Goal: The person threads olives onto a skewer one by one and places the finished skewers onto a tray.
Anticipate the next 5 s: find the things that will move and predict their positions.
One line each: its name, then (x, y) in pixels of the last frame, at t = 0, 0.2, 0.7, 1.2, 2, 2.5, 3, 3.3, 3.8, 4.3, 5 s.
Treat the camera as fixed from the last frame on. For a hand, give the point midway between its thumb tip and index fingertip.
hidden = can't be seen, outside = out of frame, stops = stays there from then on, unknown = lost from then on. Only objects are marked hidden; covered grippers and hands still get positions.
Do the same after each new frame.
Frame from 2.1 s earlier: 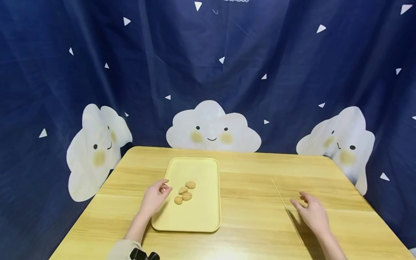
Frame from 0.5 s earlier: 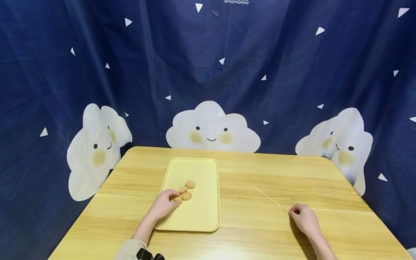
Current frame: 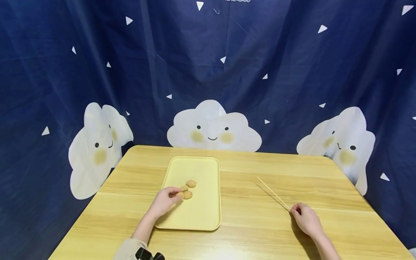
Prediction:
thin wooden skewer: (277, 197) (275, 197) (269, 195) (261, 199) (248, 201) (242, 208) (242, 208) (241, 207) (240, 207) stops
tan oval olive: (180, 195) (184, 193) (192, 189) (198, 190) (204, 190) (207, 191) stops
left hand: (181, 195) (183, 192) (192, 188) (197, 189) (204, 191) (206, 193) stops
right hand: (292, 213) (291, 212) (285, 209) (278, 212) (269, 218) (267, 222) (265, 223) (264, 224) (263, 223) (264, 224) (260, 223)

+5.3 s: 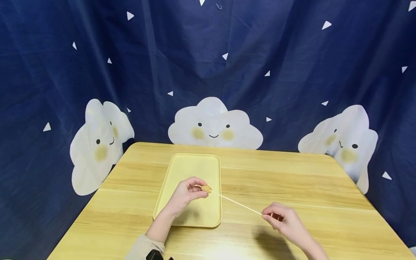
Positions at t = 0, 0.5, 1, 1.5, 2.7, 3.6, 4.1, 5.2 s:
tan oval olive: (207, 188) (209, 188) (208, 188) (207, 187) (207, 186) (211, 186) (211, 188) (215, 192)
right hand: (262, 219) (270, 223) (268, 223) (265, 222) (263, 219) (268, 219) (266, 219) (258, 216)

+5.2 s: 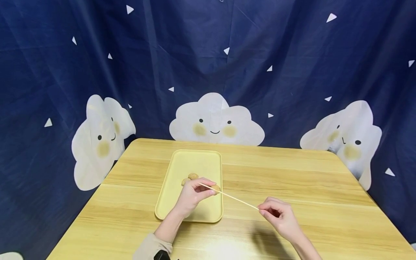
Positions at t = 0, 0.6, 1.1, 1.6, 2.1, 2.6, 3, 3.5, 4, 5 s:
thin wooden skewer: (234, 198) (227, 197) (225, 198) (223, 198) (222, 197) (223, 194) (229, 189) (239, 187) (240, 189) (242, 191)
tan oval olive: (216, 188) (217, 191) (220, 194) (224, 197) (226, 198) (227, 198) (230, 193) (240, 193) (242, 194) (244, 197)
left hand: (214, 190) (216, 192) (218, 195) (222, 198) (224, 199) (226, 197) (223, 193) (198, 187) (190, 186) (193, 194)
right hand: (259, 213) (254, 212) (249, 213) (246, 212) (246, 212) (245, 210) (249, 206) (258, 207) (260, 208) (262, 210)

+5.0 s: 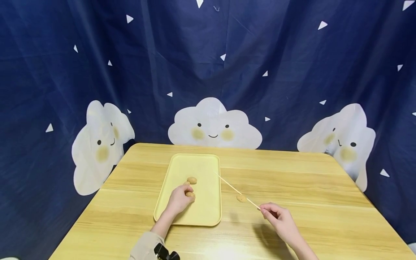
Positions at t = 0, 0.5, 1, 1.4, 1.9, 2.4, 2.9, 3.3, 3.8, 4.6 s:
thin wooden skewer: (240, 193) (239, 195) (242, 199) (242, 207) (241, 208) (241, 209) (238, 208) (236, 207) (235, 206) (234, 204)
tan oval olive: (242, 199) (242, 201) (246, 206) (247, 214) (246, 215) (246, 215) (243, 214) (242, 212) (240, 211) (239, 209)
tan oval olive: (190, 194) (197, 191) (208, 191) (208, 190) (207, 192) (210, 194) (211, 196) (211, 196) (213, 197) (219, 198)
left hand: (192, 197) (200, 192) (208, 190) (208, 190) (207, 194) (210, 195) (211, 198) (211, 198) (212, 198) (218, 199)
right hand: (260, 212) (260, 214) (265, 218) (267, 224) (267, 225) (267, 225) (264, 223) (262, 221) (260, 220) (259, 219)

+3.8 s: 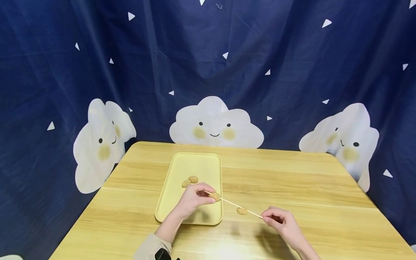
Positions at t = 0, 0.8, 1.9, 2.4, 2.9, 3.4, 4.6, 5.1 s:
thin wooden skewer: (237, 206) (236, 204) (231, 204) (232, 203) (235, 200) (238, 195) (245, 193) (245, 193)
tan oval olive: (242, 211) (241, 209) (235, 210) (236, 207) (238, 205) (242, 201) (249, 200) (249, 200)
tan oval olive: (215, 196) (221, 198) (225, 202) (227, 200) (229, 197) (233, 193) (240, 192) (240, 191)
left hand: (214, 198) (220, 198) (224, 204) (226, 201) (219, 197) (204, 192) (186, 179) (187, 183)

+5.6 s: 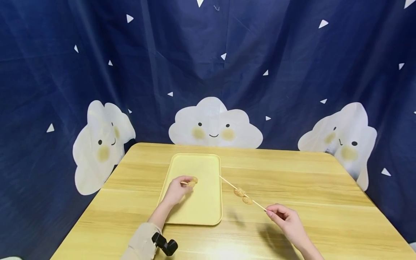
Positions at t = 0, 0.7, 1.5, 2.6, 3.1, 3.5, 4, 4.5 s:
thin wooden skewer: (244, 194) (243, 196) (243, 206) (244, 207) (243, 206) (244, 205) (241, 203) (237, 203)
tan oval olive: (248, 201) (246, 203) (248, 212) (249, 213) (248, 213) (250, 211) (247, 209) (245, 207)
tan oval olive: (239, 192) (237, 195) (238, 206) (239, 206) (237, 206) (239, 205) (236, 203) (234, 202)
tan oval olive: (191, 184) (202, 188) (207, 189) (214, 192) (215, 194) (218, 193) stops
left hand: (191, 185) (204, 190) (208, 190) (215, 193) (216, 195) stops
right hand: (266, 213) (265, 215) (268, 223) (270, 224) (269, 223) (271, 221) (270, 218) (266, 215)

